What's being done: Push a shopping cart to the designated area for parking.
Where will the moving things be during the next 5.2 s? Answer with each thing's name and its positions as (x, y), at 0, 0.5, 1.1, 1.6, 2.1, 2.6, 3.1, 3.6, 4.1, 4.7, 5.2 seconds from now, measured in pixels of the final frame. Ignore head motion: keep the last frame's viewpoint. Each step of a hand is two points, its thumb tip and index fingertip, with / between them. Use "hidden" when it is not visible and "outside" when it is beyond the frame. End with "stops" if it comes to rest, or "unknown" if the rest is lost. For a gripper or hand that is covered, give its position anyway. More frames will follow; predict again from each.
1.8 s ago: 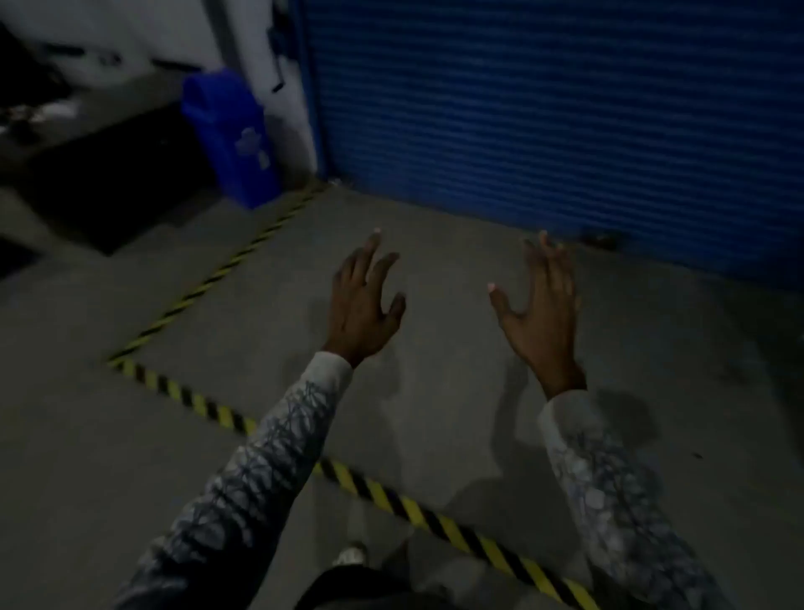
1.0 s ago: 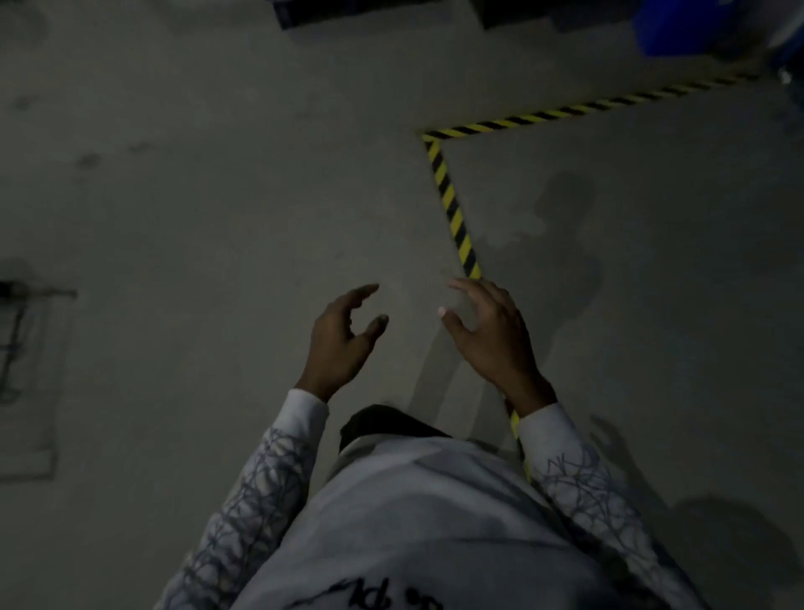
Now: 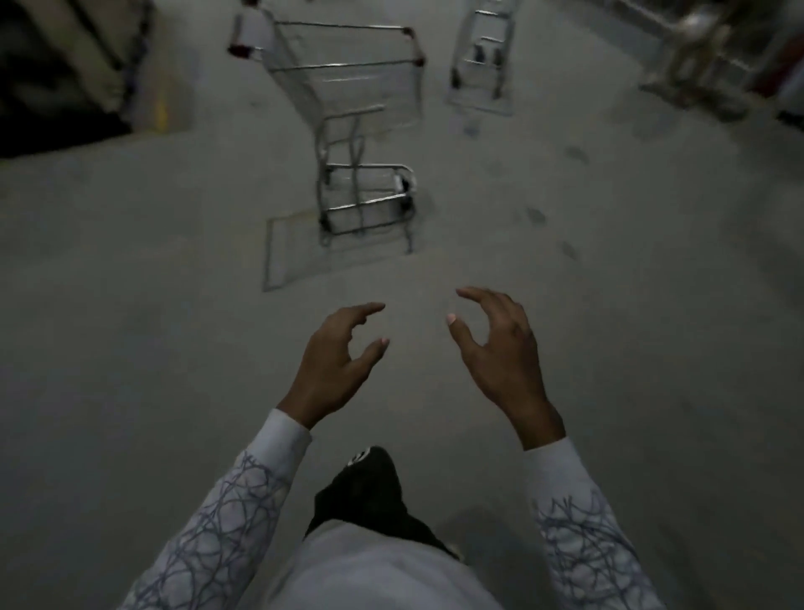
wire shopping cart with two red front corners: (352, 113) (352, 113) (352, 113) (352, 113) (352, 113) (373, 92) (378, 104) (372, 100) (372, 112) (398, 132) (431, 166)
left hand: (386, 339)/(382, 307) (339, 208)/(334, 195) (359, 11)/outside (259, 7)/(252, 4) outside outside outside outside outside/(251, 9) (297, 5)/(294, 13) (347, 21)/(349, 32)
right hand: (453, 317)/(459, 293) (398, 163)/(396, 153) (389, 48)/(389, 41) (289, 2)/(287, 1) (224, 5)/(227, 6) (231, 3)/(242, 10) (234, 17)/(256, 30) (245, 18)/(249, 33) (237, 19)/(231, 38) (271, 29)/(261, 40) (312, 48)/(307, 62)

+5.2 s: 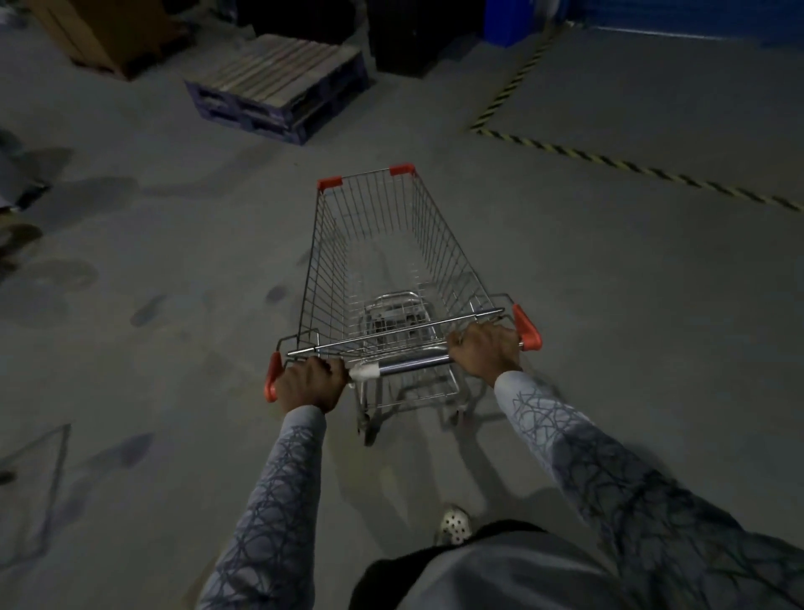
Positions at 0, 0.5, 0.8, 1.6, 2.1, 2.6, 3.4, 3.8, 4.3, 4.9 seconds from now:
wire shopping cart with two red front corners: (387, 274) (421, 197) (442, 151) (510, 66) (531, 23) outside outside outside outside outside
left hand: (331, 361)/(327, 375) (350, 240)/(343, 265) (379, 178)/(370, 198) (466, 80)/(451, 96) (508, 38)/(490, 57) (524, 6)/(511, 25) outside outside outside outside
right hand: (456, 332)/(470, 347) (458, 239)/(469, 255) (470, 176)/(479, 198) (513, 85)/(525, 106) (547, 50)/(557, 69) (561, 8)/(576, 21) outside outside outside outside

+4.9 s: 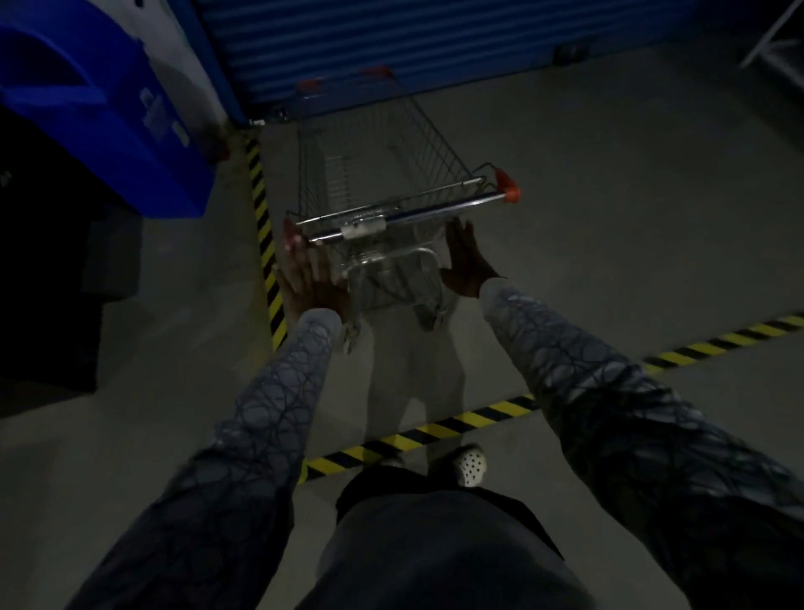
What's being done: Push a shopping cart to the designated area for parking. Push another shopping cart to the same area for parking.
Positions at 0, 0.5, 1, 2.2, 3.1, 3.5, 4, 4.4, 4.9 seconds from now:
left hand: (343, 272)/(315, 244) (508, 375)/(511, 373) outside unknown
right hand: (444, 273)/(453, 226) (573, 398)/(593, 381) outside unknown

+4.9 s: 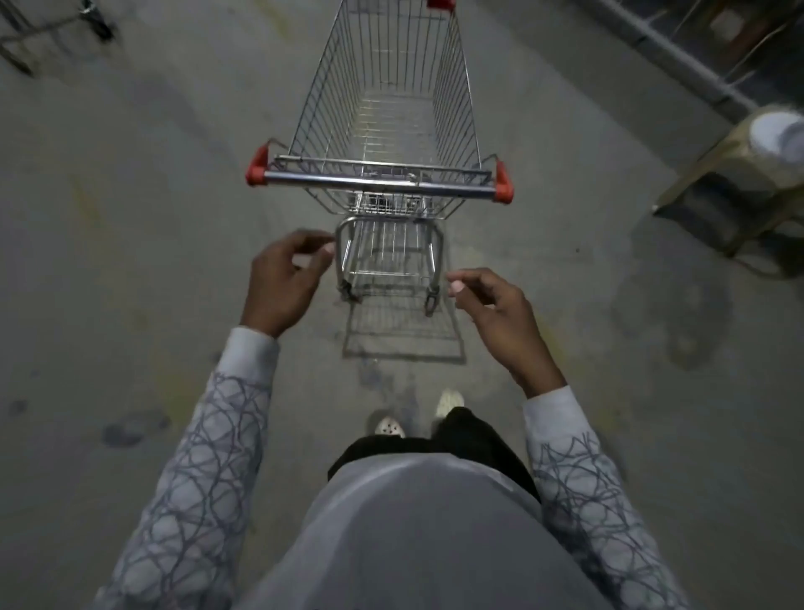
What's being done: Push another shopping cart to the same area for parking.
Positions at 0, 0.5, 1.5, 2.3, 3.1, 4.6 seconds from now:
wire shopping cart with one red front corner: (389, 119) (384, 132) (245, 99) outside outside outside
left hand: (331, 246)/(335, 240) (310, 156)/(298, 148) (177, 107)/(161, 114) outside outside outside
right hand: (456, 285)/(448, 277) (410, 153)/(416, 164) (254, 106)/(245, 89) outside outside outside

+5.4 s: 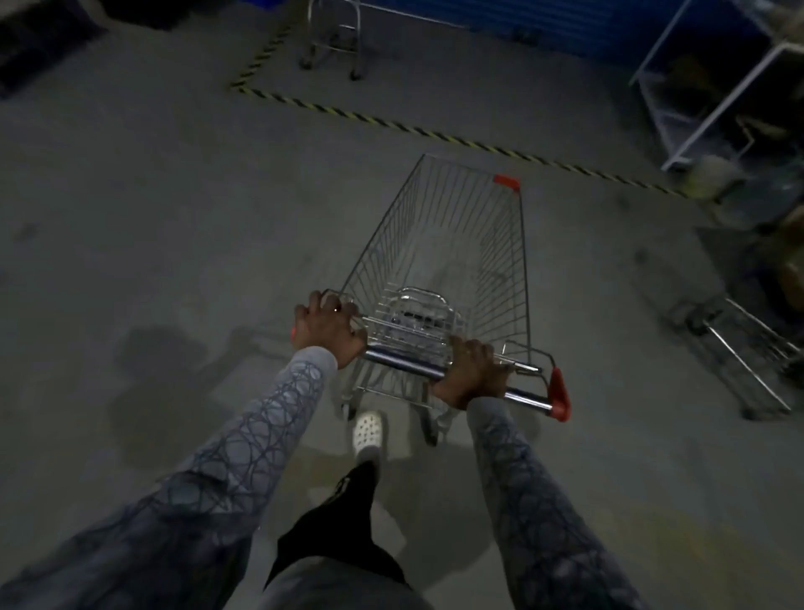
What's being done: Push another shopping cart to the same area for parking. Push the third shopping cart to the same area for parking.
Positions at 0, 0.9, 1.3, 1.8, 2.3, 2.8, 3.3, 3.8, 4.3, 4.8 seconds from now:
wire shopping cart with one red front corner: (442, 270) (437, 71) (435, 21) outside outside outside outside hidden hidden hidden
left hand: (358, 335)/(349, 318) (393, 108)/(383, 110) (396, 63)/(388, 62) (395, 10)/(387, 12) outside outside outside outside outside (445, 20)/(458, 26)
right hand: (433, 383)/(450, 343) (447, 134)/(450, 114) (450, 75)/(446, 64) (438, 24)/(437, 16) outside outside outside outside outside (421, 31)/(423, 38)

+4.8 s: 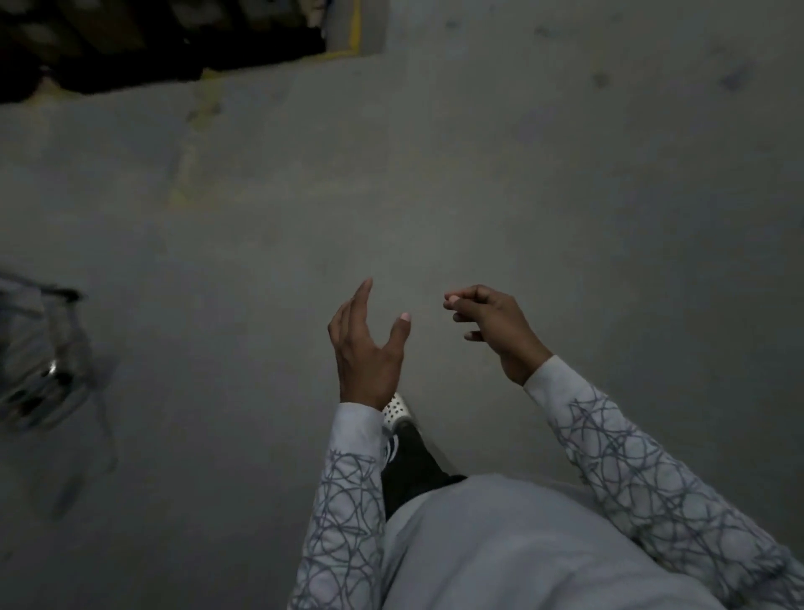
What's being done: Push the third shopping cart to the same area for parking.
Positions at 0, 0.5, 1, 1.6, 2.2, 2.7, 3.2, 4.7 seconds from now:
left hand: (403, 315)/(370, 279) (369, 85)/(351, 63) outside outside outside outside outside outside
right hand: (453, 301)/(446, 300) (439, 85)/(437, 85) outside outside outside outside outside outside

